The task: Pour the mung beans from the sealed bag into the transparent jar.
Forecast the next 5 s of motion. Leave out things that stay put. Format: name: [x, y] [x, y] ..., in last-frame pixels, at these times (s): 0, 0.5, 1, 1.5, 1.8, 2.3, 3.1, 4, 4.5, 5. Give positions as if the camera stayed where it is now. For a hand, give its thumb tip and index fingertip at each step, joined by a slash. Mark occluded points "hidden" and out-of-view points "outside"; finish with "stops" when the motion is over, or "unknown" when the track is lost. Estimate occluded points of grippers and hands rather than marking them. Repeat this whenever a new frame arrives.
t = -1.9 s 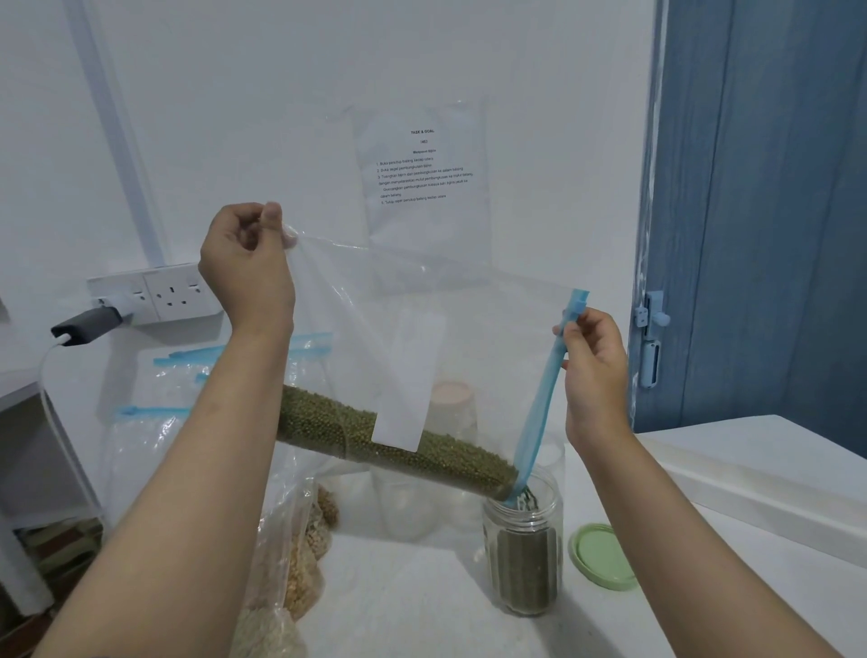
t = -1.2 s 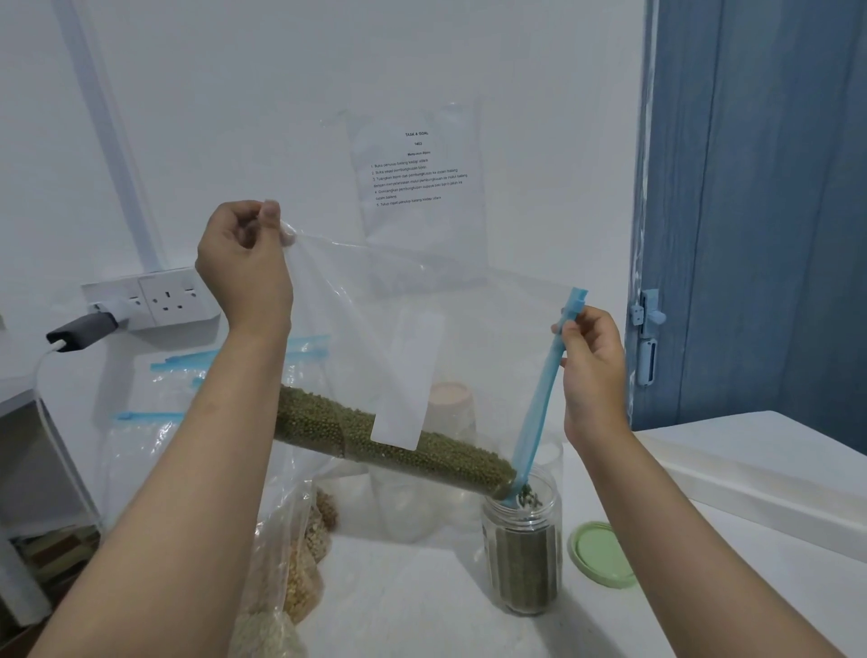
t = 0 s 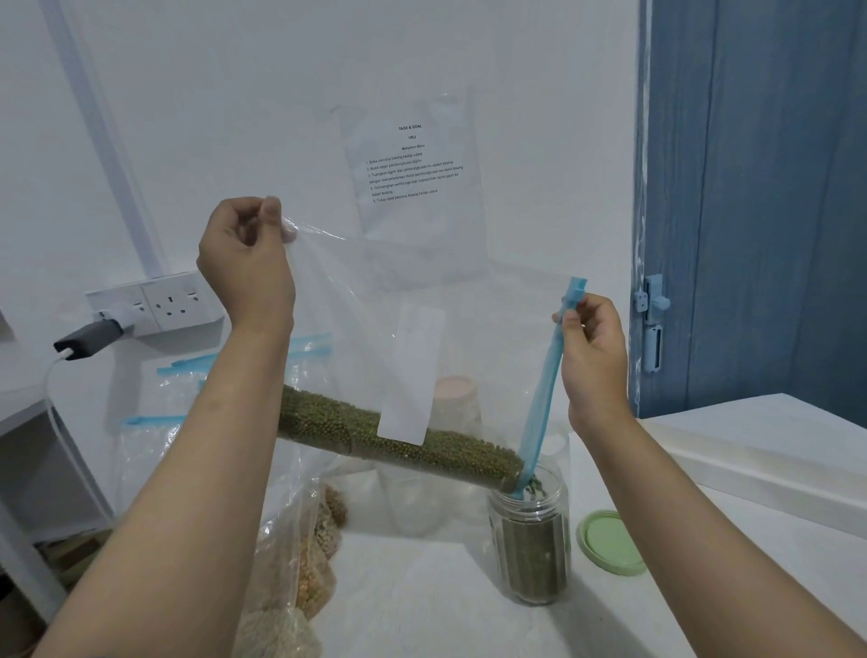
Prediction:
left hand: [267, 194]/[268, 205] [271, 193]/[274, 204] [276, 193]/[277, 204] [277, 188]/[280, 199] [278, 189]/[284, 200] [281, 190]/[284, 201] [280, 191]/[283, 202] [279, 189]/[281, 201] [284, 182]/[286, 194] [291, 180]/[294, 192]
right hand: [569, 309]/[565, 299] [572, 310]/[566, 299] [577, 313]/[572, 303] [579, 312]/[574, 303] [580, 313]/[575, 303] [578, 316]/[573, 306] [580, 317]/[571, 302] [582, 316]/[574, 303] [587, 317]/[580, 304] [591, 318]/[584, 305]

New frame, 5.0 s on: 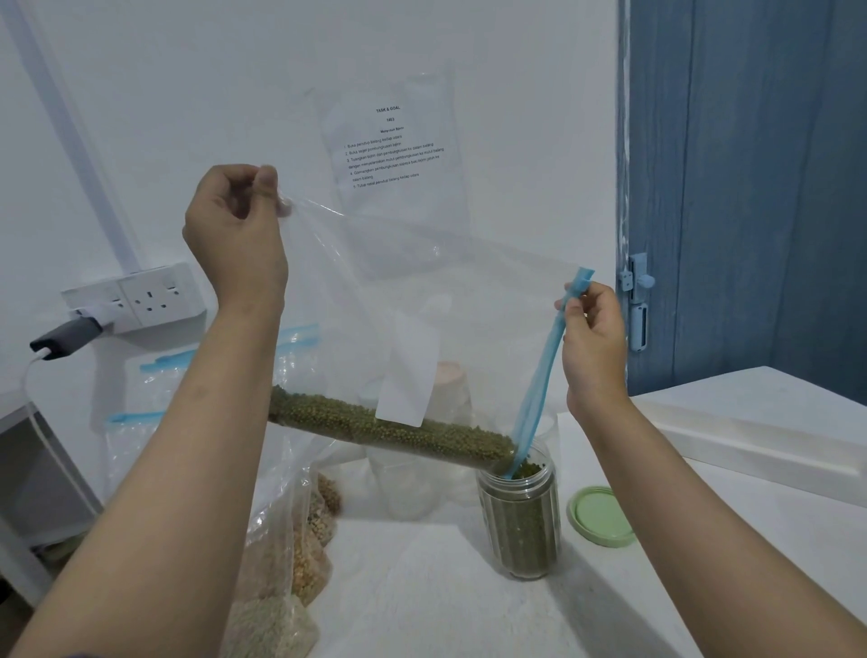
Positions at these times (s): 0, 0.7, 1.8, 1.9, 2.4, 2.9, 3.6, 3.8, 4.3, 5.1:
zip bag of mung beans: [408, 341] [410, 340] [416, 339] [416, 340] [400, 349] [389, 345] [396, 343] [397, 343] [405, 343] [409, 344]
left hand: [261, 164]/[264, 176] [267, 162]/[272, 173] [279, 154]/[282, 166] [279, 156]/[281, 168] [245, 180]/[248, 192] [233, 179]/[236, 191] [241, 172]/[245, 184] [246, 171]/[249, 183] [260, 165]/[262, 177] [266, 168]/[269, 180]
right hand: [574, 296]/[566, 284] [579, 299]/[572, 288] [584, 304]/[579, 292] [584, 303]/[578, 292] [562, 295]/[555, 283] [552, 288]/[544, 278] [559, 292]/[551, 282] [560, 293]/[552, 283] [567, 299]/[560, 289] [571, 304]/[562, 293]

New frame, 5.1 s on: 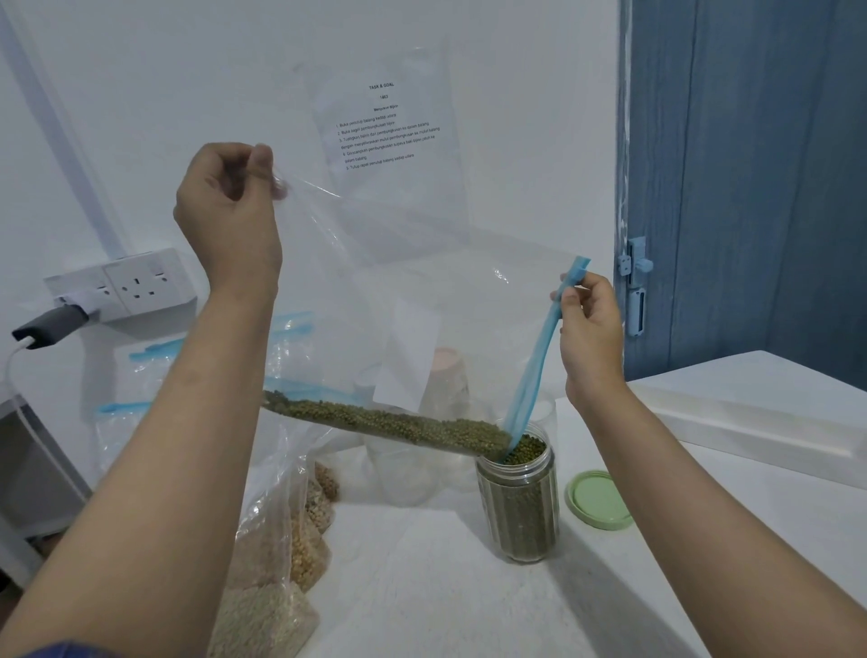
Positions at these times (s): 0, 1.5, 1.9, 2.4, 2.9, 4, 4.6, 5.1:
zip bag of mung beans: [406, 330] [355, 361] [355, 371] [349, 382] [369, 433] [384, 462] [381, 463] [362, 460]
left hand: [254, 143]/[257, 157] [132, 242]/[139, 255] [126, 266]/[131, 277] [121, 297]/[129, 308] [228, 337]/[240, 344] [371, 331]/[371, 336] [345, 330]/[345, 338] [302, 335]/[302, 336]
right hand: [572, 288]/[563, 277] [510, 252]/[499, 242] [504, 253]/[494, 243] [490, 253]/[481, 244] [454, 276]/[442, 271] [460, 363]/[451, 358] [478, 378]/[470, 383] [463, 363]/[453, 364]

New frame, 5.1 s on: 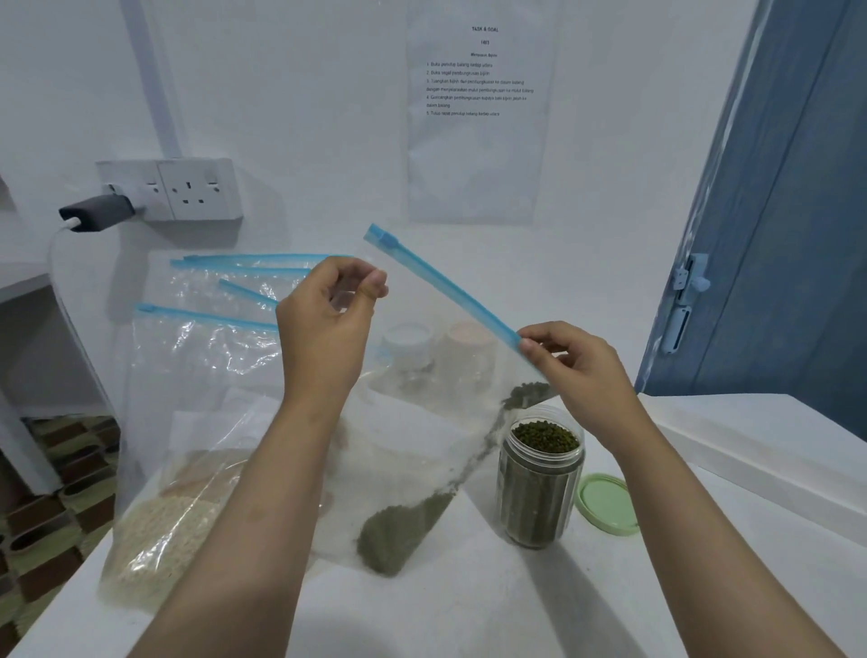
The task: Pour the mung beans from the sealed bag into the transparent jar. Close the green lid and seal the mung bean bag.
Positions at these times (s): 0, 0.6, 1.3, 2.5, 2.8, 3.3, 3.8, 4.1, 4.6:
zip bag of mung beans: [404, 414] [404, 413] [390, 419] [281, 487] stops
ribbed transparent jar: [539, 484] [539, 484] [539, 484] [539, 484] [539, 484] [539, 484] [557, 476] [572, 485] [622, 510]
green lid: [608, 503] [608, 503] [608, 503] [608, 503] [608, 503] [608, 503] [604, 500] [661, 479] [633, 446]
left hand: [374, 275]/[377, 274] [374, 272]/[376, 276] [335, 277]/[336, 281] [164, 376]/[123, 377] [243, 386]/[217, 366] [489, 422]/[475, 395] [559, 467]/[499, 427] [568, 474]/[517, 430] [554, 439]/[552, 422]
right hand: [522, 340]/[513, 339] [546, 359]/[541, 350] [532, 362]/[539, 345] [353, 354]/[355, 340] [356, 345]/[354, 324] [613, 436]/[607, 426] [581, 524]/[577, 482] [625, 486]/[637, 436] [634, 447]/[628, 411]

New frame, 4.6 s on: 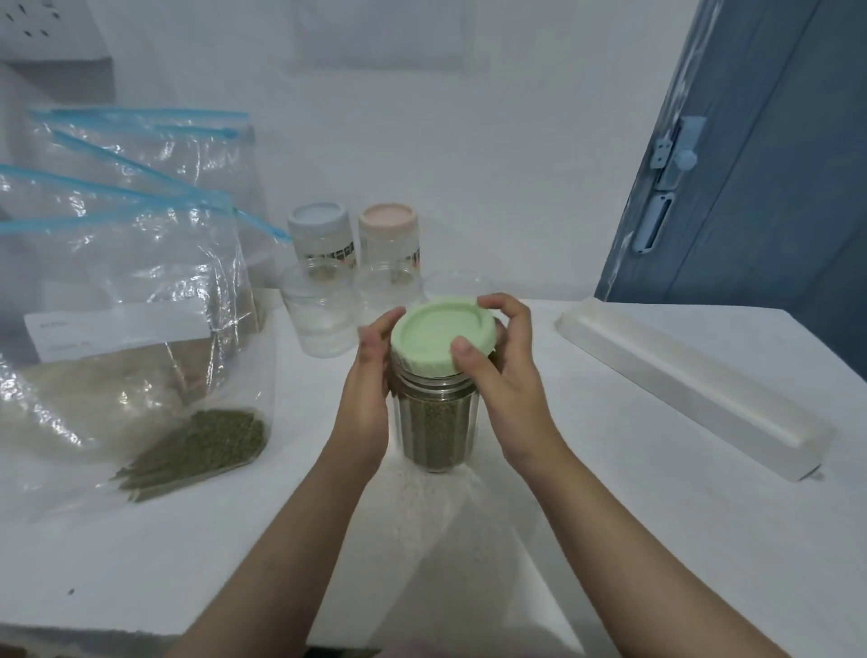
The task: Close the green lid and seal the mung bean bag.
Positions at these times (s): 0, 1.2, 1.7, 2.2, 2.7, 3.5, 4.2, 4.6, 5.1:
ribbed transparent jar: [436, 407] [437, 409] [437, 412] [438, 412] [467, 354] [472, 221] [470, 260] [462, 265] [462, 265]
green lid: [443, 336] [440, 351] [440, 352] [439, 352] [468, 285] [475, 160] [467, 220] stops
clear plastic container: [458, 296] [458, 296] [458, 296] [458, 296] [458, 296] [458, 296] [458, 296] [460, 315] [477, 377]
clear plastic lid: [458, 284] [458, 284] [458, 284] [458, 284] [458, 284] [458, 284] [458, 284] [461, 289] [478, 354]
left hand: [366, 325]/[406, 310] [403, 353]/[418, 321] [442, 413]/[430, 334] [442, 408]/[432, 336] [437, 280]/[455, 274] [448, 154]/[458, 147] [450, 207]/[449, 207] [443, 271]/[439, 268] [461, 354]/[466, 324]
right hand: [450, 339]/[473, 300] [492, 330]/[464, 320] [434, 390]/[460, 317] [440, 379]/[451, 321] [499, 284]/[485, 244] [497, 159]/[486, 144] [497, 208]/[503, 200] [480, 280]/[469, 272] [503, 337]/[493, 322]

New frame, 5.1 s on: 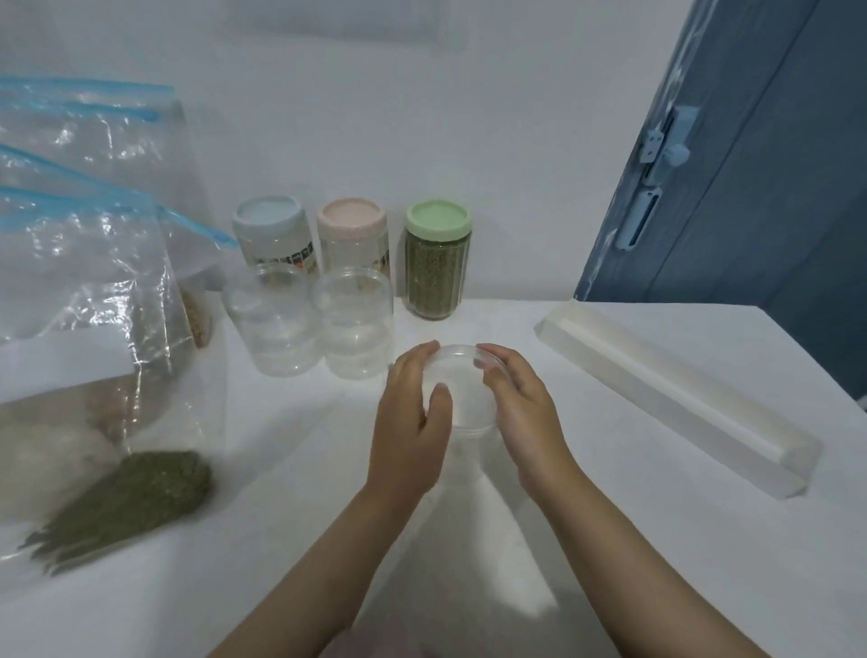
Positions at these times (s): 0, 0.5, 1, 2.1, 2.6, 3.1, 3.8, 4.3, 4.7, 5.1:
clear plastic container: [459, 418] [466, 459] [469, 468] [474, 484] [473, 484] [475, 485] [474, 484] [499, 481] [527, 475] [522, 473]
clear plastic lid: [459, 387] [464, 419] [469, 418] [474, 430] [477, 440] [478, 438] [473, 437] [581, 414] [583, 457] [598, 492]
left hand: [440, 386]/[444, 347] [450, 410]/[445, 380] [490, 480]/[451, 382] [476, 498]/[460, 395] [478, 498]/[460, 395] [478, 497]/[461, 396] [481, 499]/[462, 397] [512, 503]/[465, 387] [532, 481]/[484, 389] [430, 383]/[447, 355]
right hand: [486, 362]/[475, 345] [493, 403]/[481, 374] [487, 381]/[458, 370] [505, 446]/[515, 403] [516, 461]/[509, 395] [503, 482]/[508, 393] [475, 489]/[489, 396] [603, 392]/[604, 395] [606, 434]/[608, 418] [586, 402]/[567, 395]

